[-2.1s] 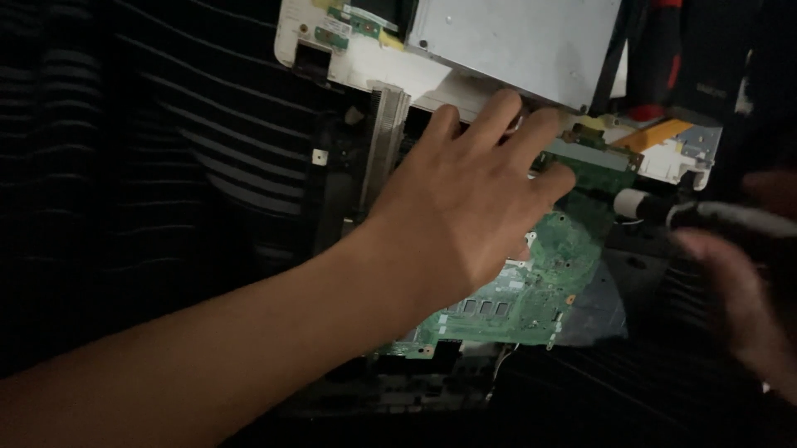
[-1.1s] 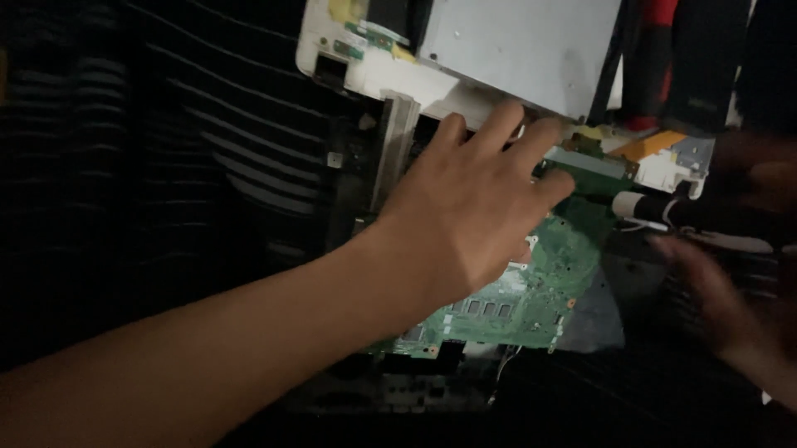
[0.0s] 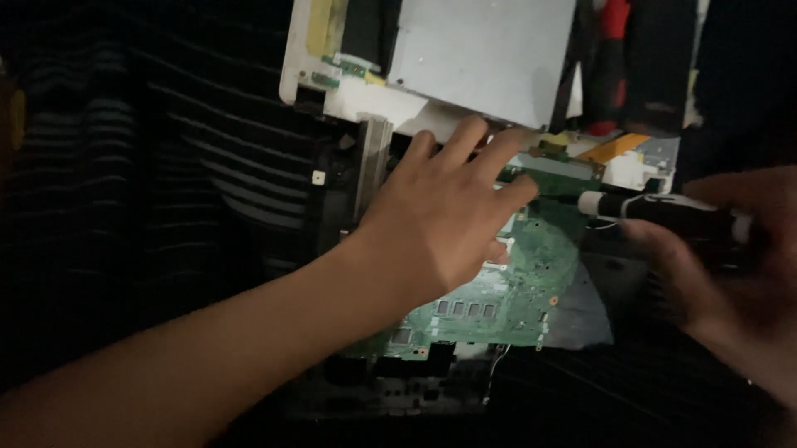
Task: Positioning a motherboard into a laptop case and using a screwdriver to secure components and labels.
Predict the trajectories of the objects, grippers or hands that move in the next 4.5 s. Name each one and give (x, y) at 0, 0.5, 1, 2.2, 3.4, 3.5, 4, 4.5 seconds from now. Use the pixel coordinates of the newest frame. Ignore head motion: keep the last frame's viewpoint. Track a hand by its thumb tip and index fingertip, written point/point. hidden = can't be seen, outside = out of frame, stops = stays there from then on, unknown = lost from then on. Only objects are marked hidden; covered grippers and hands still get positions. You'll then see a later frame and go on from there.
black and white screwdriver: (654, 213) (650, 196) (669, 187) (671, 199) (725, 273) (745, 272) (776, 300) (771, 301)
left hand: (495, 253)/(516, 193) (504, 248)/(516, 184) (509, 248)/(519, 182) (507, 246)/(516, 178) (515, 245)/(528, 174) (522, 249)/(535, 180) (606, 311)/(590, 282) (620, 319)/(598, 294)
right hand: (638, 227)/(693, 192) (632, 226)/(687, 169) (631, 197)/(690, 161) (626, 197)/(668, 183) (690, 279)/(700, 260) (703, 280)/(723, 259) (754, 321)/outside (754, 326)/outside

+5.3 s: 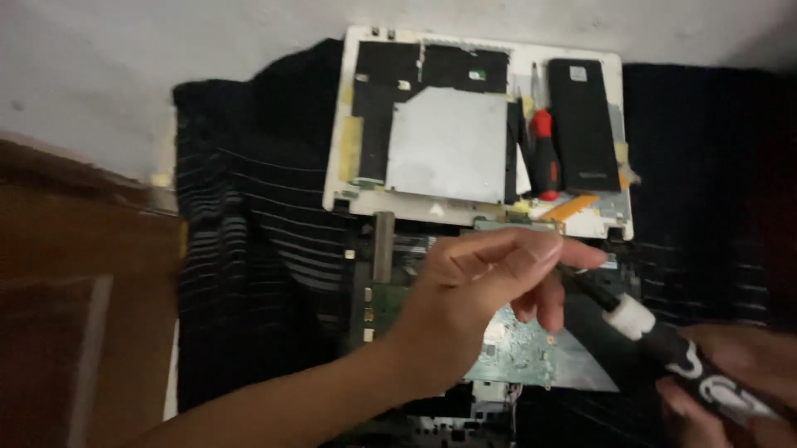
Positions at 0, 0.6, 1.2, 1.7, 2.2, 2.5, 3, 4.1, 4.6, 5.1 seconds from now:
black and white screwdriver: (675, 355) (630, 357) (611, 367) (574, 373) (590, 370) (592, 373) (592, 380) (602, 373) (614, 362) (616, 308)
left hand: (547, 247)/(597, 263) (519, 263)/(574, 279) (512, 293)/(556, 284) (503, 303)/(541, 306) (466, 243)/(468, 294) (444, 248)/(432, 280) (471, 284)/(479, 290) (483, 279)/(494, 284) (483, 272)/(491, 274) (487, 281)/(495, 266)
right hand: (697, 352)/(668, 344) (632, 379)/(647, 405) (624, 363)/(619, 399) (625, 391)/(598, 361) (591, 411)/(613, 356) (589, 428)/(612, 401) (610, 418)/(615, 372) (628, 440)/(626, 393) (587, 397)/(672, 382) (607, 332)/(669, 304)

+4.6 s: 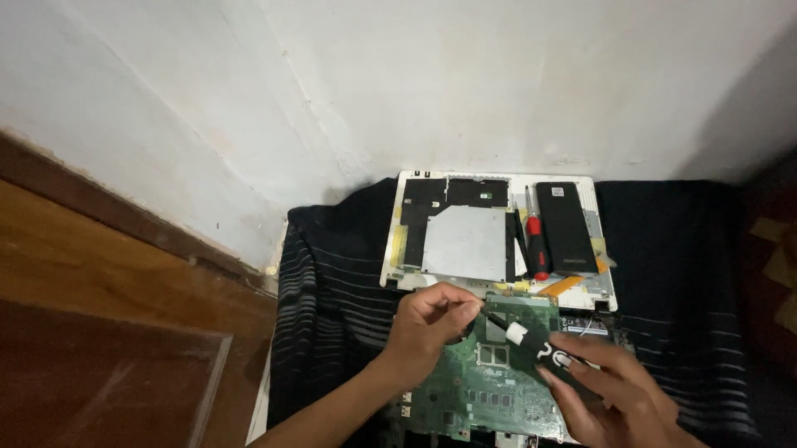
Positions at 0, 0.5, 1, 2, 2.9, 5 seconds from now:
black and white screwdriver: (548, 355) (559, 329) (552, 331) (503, 325) (495, 326) (577, 337)
left hand: (473, 306)/(481, 310) (475, 310)/(484, 305) (464, 332)/(471, 312) (449, 350)/(482, 318) (451, 354)/(483, 318) (451, 361)/(489, 320)
right hand: (541, 384)/(572, 358) (558, 347)/(589, 324) (548, 341)/(562, 321) (505, 346)/(512, 330) (501, 348)/(503, 329) (566, 350)/(564, 354)

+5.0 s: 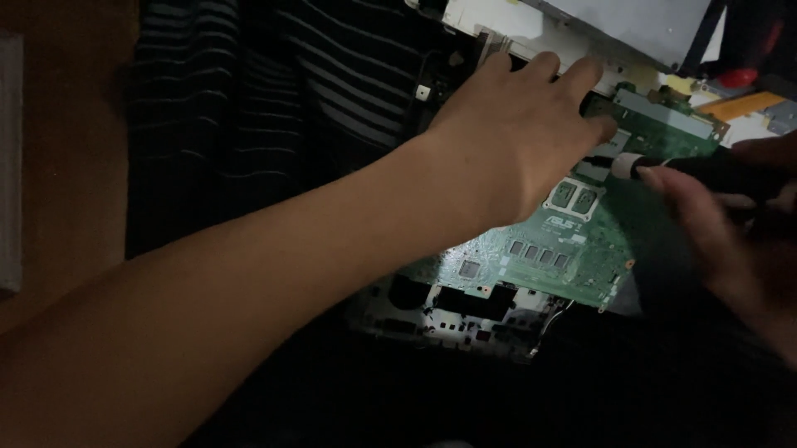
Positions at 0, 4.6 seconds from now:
green laptop motherboard: (548, 214) (561, 202)
left hand: (509, 176)/(604, 123) (562, 151)/(559, 140)

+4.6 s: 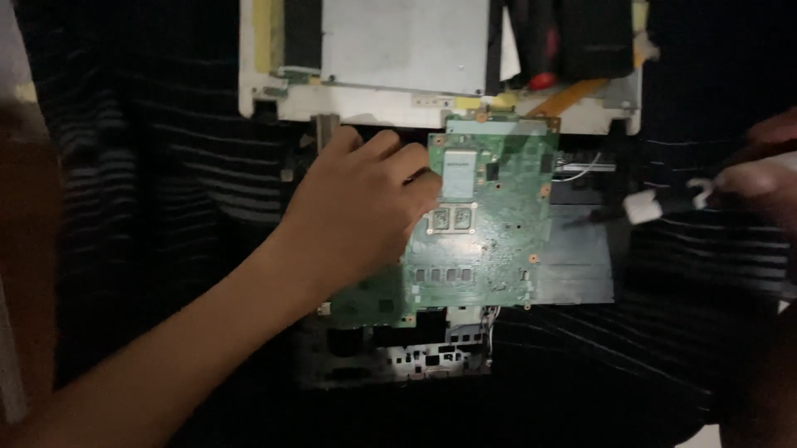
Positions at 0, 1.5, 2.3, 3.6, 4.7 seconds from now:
black and white screwdriver: hidden (710, 184) (703, 214) (705, 189) (702, 191)
left hand: (425, 194)/(422, 185) (431, 181)/(425, 181) (500, 229)/(524, 167) (519, 216)/(520, 202) (528, 223)/(527, 204)

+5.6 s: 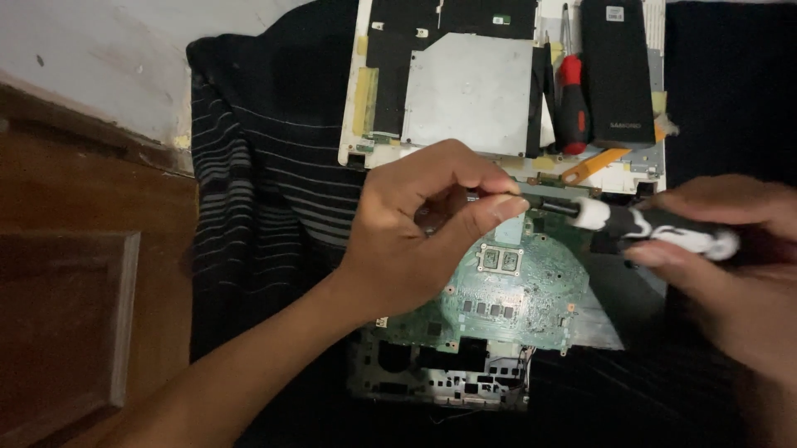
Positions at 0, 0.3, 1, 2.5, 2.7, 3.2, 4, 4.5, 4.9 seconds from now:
green laptop motherboard: (488, 273) (488, 273) (485, 272) (457, 209) (389, 135) (422, 151) (501, 172) (503, 183) (495, 160)
black and white screwdriver: (641, 225) (599, 252) (660, 275) (611, 298) (622, 308) (625, 311) (631, 314) stops
left hand: (510, 205)/(514, 203) (522, 214)/(524, 214) (478, 273)/(464, 249) (378, 216)/(387, 177) (325, 182)/(284, 219) (408, 161)/(439, 121) (328, 84)/(433, 110) (423, 175)/(395, 198) (400, 150)/(389, 166)
right hand: (633, 248)/(668, 206) (580, 282)/(593, 225) (659, 292)/(649, 280) (622, 312)/(629, 307) (608, 297)/(616, 257) (550, 274)/(515, 227) (661, 228)/(681, 210) (650, 214)/(676, 200) (643, 236)/(645, 199)

